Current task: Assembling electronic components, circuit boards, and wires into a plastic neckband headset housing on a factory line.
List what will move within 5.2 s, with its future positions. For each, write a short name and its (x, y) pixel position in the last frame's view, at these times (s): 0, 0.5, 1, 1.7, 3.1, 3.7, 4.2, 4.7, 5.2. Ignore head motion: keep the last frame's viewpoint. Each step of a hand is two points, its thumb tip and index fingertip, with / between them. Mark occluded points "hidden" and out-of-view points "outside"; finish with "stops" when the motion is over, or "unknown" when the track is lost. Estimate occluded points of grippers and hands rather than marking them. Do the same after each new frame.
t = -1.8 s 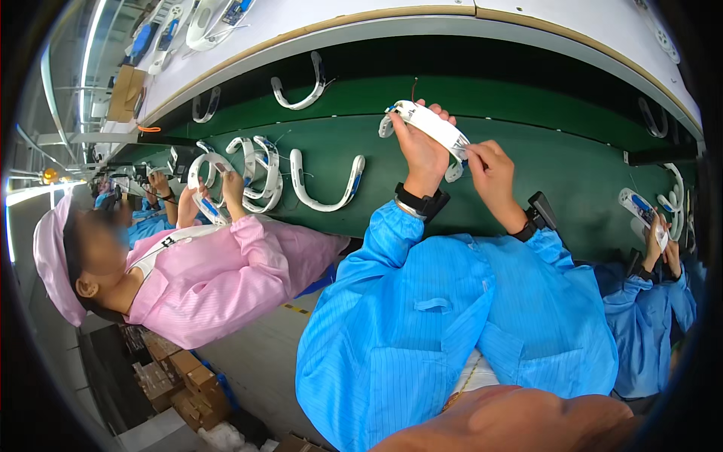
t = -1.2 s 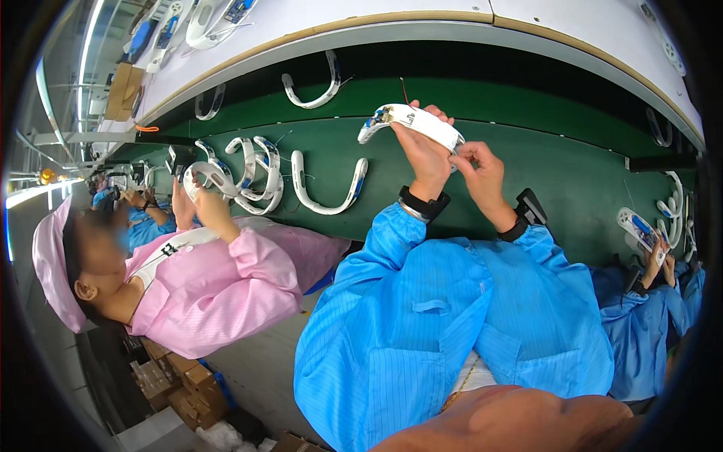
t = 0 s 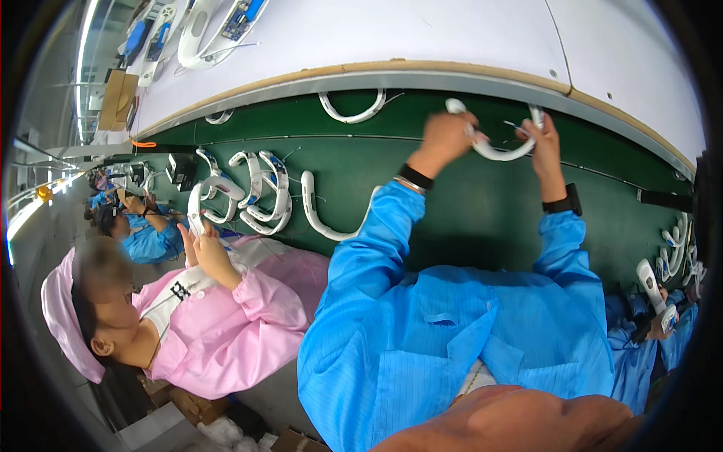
white neckband housing with electronics: (499, 154) (537, 137) (644, 334) stops
white neckband housing with electronics: (336, 235) (336, 235) (393, 190) (493, 196) (489, 184) (464, 196) (470, 213) (474, 211) (474, 205)
left hand: (484, 146)/(471, 130) (377, 164)/(369, 155) (407, 189)/(404, 187) (468, 152)/(485, 150) (517, 210)/(507, 183) (431, 156)/(446, 160) (424, 160)/(441, 167) (426, 159)/(442, 167) (480, 192)/(480, 185)
right hand: (526, 124)/(531, 114) (578, 113)/(579, 111) (503, 184)/(498, 171) (528, 206)/(518, 176) (520, 221)/(522, 187) (529, 245)/(532, 250) (514, 250)/(518, 256) (515, 245)/(518, 248) (524, 244)/(525, 245)

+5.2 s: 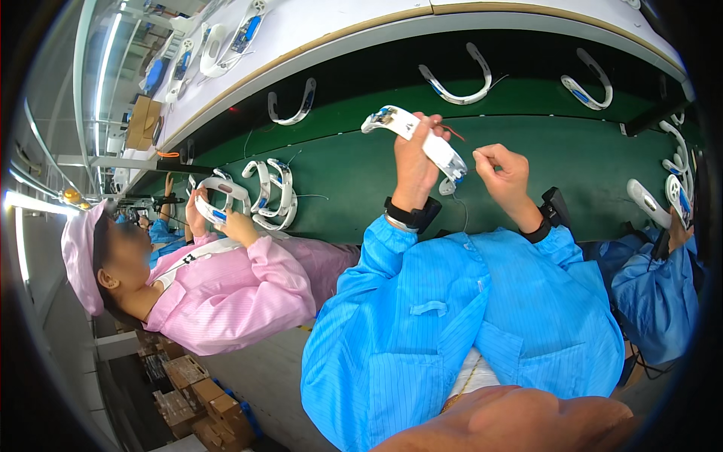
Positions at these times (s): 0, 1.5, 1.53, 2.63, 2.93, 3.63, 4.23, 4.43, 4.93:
white neckband housing with electronics: (425, 138) (422, 134) (422, 133) (433, 136) (437, 142) (439, 140) (443, 141) (442, 144) (449, 149)
left hand: (423, 122)/(424, 120) (433, 125)/(424, 115) (433, 126)/(425, 115) (436, 120)/(432, 115) (400, 110)/(410, 113) (406, 110)/(416, 114) (420, 116)/(429, 118) (417, 118)/(426, 119) (424, 124)/(433, 125)
right hand: (479, 159)/(479, 158) (474, 149)/(471, 151) (474, 150)/(471, 152) (474, 148)/(475, 155) (485, 164)/(487, 171) (481, 163)/(481, 168) (470, 164)/(475, 147) (476, 171)/(481, 155) (485, 168)/(489, 164)

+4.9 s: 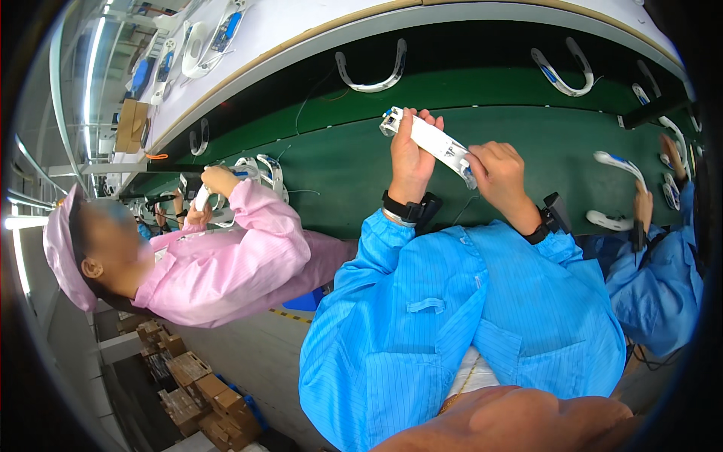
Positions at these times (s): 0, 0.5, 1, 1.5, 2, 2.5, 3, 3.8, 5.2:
white neckband housing with electronics: (432, 140) (468, 168) (455, 158) (435, 148) (435, 147) (395, 125) (393, 130) (404, 138) (408, 141)
left hand: (405, 114)/(415, 115) (420, 148)/(457, 144) (410, 138)/(444, 134) (407, 113)/(447, 123) (440, 136)/(455, 133) (357, 96)/(361, 98) (349, 105)/(358, 107) (364, 101)/(376, 104) (374, 105)/(385, 108)
right hand: (470, 158)/(474, 154) (502, 192)/(505, 179) (490, 189)/(492, 174) (447, 122)/(436, 121) (448, 79)/(445, 73) (472, 161)/(451, 166) (469, 147)/(474, 156) (453, 183)/(470, 192) (444, 177)/(438, 179)

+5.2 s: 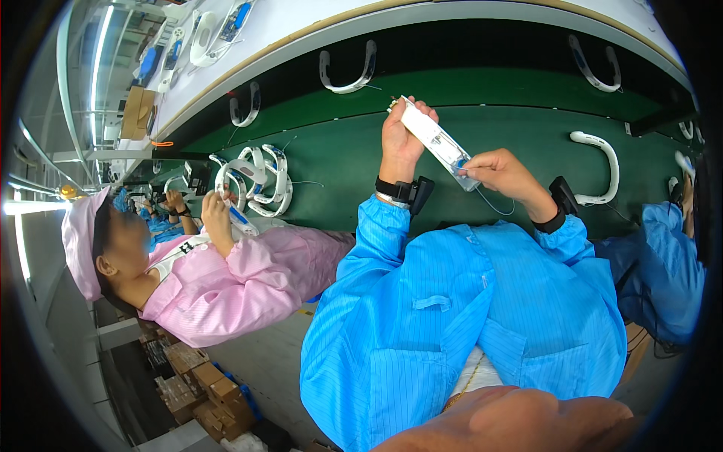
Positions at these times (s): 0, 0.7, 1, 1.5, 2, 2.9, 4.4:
white neckband housing with electronics: (434, 138) (440, 136) (438, 127) (421, 117) (401, 109) (356, 101) (407, 77)
white neckband housing with electronics: (245, 123) (245, 123) (245, 123) (245, 123) (245, 123) (245, 123) (274, 94)
left hand: (400, 99)/(412, 103) (400, 104)/(411, 107) (400, 105)/(410, 106) (388, 115)/(419, 106) (376, 118)/(403, 104) (375, 117)/(405, 100) (329, 88)/(323, 86)
right hand: (469, 175)/(462, 177) (480, 164)/(471, 167) (473, 165)/(463, 168) (457, 156)/(465, 161) (462, 150)/(463, 139) (444, 140)/(441, 122) (443, 134)/(441, 135)

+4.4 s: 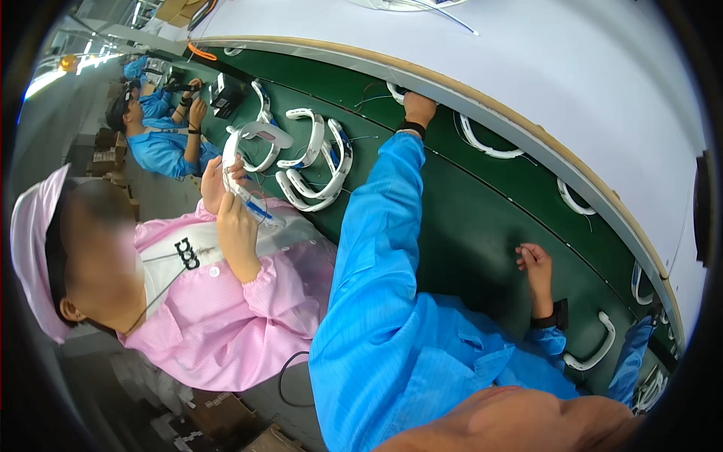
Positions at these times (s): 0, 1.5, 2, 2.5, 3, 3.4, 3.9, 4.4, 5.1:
white neckband housing with electronics: (398, 93) (509, 329) (542, 414) (536, 406) (544, 390) (545, 391) (545, 401) (544, 396) (545, 394)
left hand: (437, 98)/(431, 89) (509, 261)/(503, 235) (544, 305)/(543, 274) (532, 273)/(530, 264) (505, 238)/(516, 250) (508, 243)/(519, 255) (526, 266)/(538, 274) (513, 263)/(536, 270) (502, 268)/(537, 270)
right hand: (526, 252)/(523, 249) (589, 320)/(578, 310) (547, 309)/(551, 307) (543, 322)/(542, 322) (539, 327)/(541, 338) (535, 327)/(539, 338) (518, 329)/(536, 325) (532, 320)/(536, 320) (528, 319)/(546, 310)

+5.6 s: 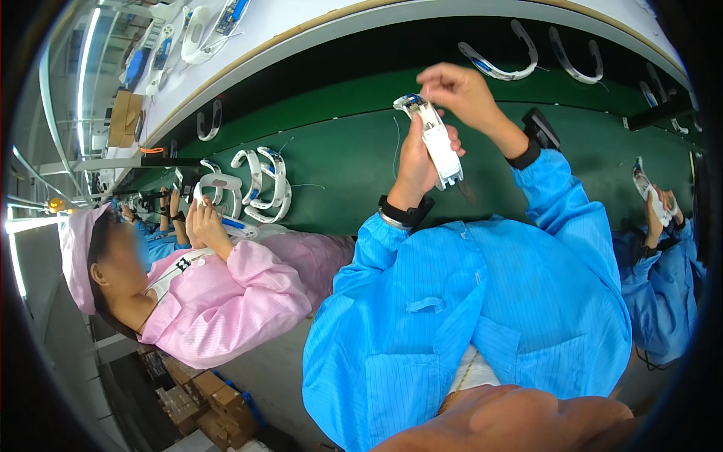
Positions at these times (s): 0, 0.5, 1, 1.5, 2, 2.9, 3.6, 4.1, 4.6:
white neckband housing with electronics: (436, 140) (434, 136) (388, 111) (401, 126) (428, 126) (437, 127) (474, 142) (489, 146) (490, 146)
left hand: (406, 118)/(444, 118) (389, 98)/(403, 97) (329, 98)/(340, 97) (367, 105)/(374, 105) (393, 101)/(402, 104) (416, 110)/(423, 111) (455, 117)/(460, 116) (452, 119)/(483, 123) (449, 119)/(481, 121)
right hand: (429, 98)/(422, 84) (467, 123)/(438, 136) (489, 159)/(466, 153) (507, 128)/(499, 127) (457, 151)/(459, 151) (450, 155)/(460, 139) (493, 187)/(502, 175) (508, 192)/(514, 185) (511, 183)/(505, 182)

